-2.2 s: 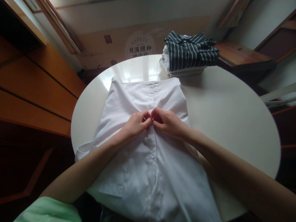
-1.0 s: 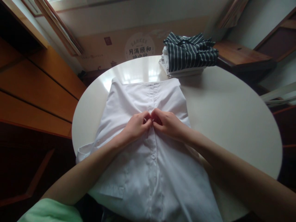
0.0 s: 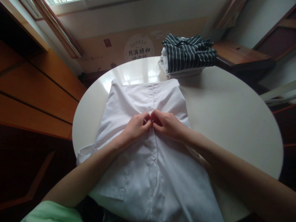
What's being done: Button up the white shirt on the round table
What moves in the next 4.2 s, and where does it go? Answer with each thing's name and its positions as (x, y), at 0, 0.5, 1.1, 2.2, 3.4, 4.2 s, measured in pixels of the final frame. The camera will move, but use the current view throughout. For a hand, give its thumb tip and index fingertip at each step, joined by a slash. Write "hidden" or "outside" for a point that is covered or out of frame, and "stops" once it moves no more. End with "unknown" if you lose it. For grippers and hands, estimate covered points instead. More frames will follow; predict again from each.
left hand: (151, 121)/(152, 124) (151, 121)/(151, 123) (151, 121)/(151, 124) (151, 121)/(151, 124) (151, 124)/(151, 125) (151, 122)/(154, 111)
right hand: (154, 123)/(154, 123) (154, 123)/(154, 123) (154, 123)/(155, 123) (154, 123)/(155, 123) (155, 124)/(156, 125) (155, 118)/(152, 107)

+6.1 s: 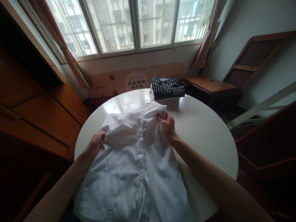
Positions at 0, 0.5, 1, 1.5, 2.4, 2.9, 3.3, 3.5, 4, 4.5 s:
white button-up shirt: (136, 162) (138, 163) (141, 165) stops
left hand: (107, 135)/(107, 135) (108, 135)/(104, 130) (146, 133)/(142, 132) (143, 130)/(139, 126) (137, 126)/(138, 125) (138, 128)/(141, 122) (142, 126)/(140, 124) (140, 125)/(140, 124) (143, 121)/(145, 121) (144, 122)/(145, 121)
right hand: (158, 114)/(158, 113) (158, 118)/(161, 111) (150, 129)/(146, 130) (151, 128)/(147, 128) (149, 128)/(145, 130) (148, 127)/(146, 123) (146, 123)/(147, 122) stops

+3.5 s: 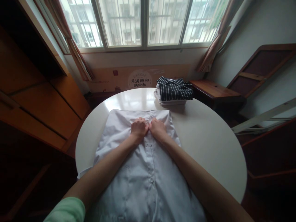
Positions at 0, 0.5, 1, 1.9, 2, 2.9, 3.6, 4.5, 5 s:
left hand: (145, 124)/(144, 124) (148, 121)/(150, 121) (150, 122)/(150, 121) (151, 124)/(151, 122) stops

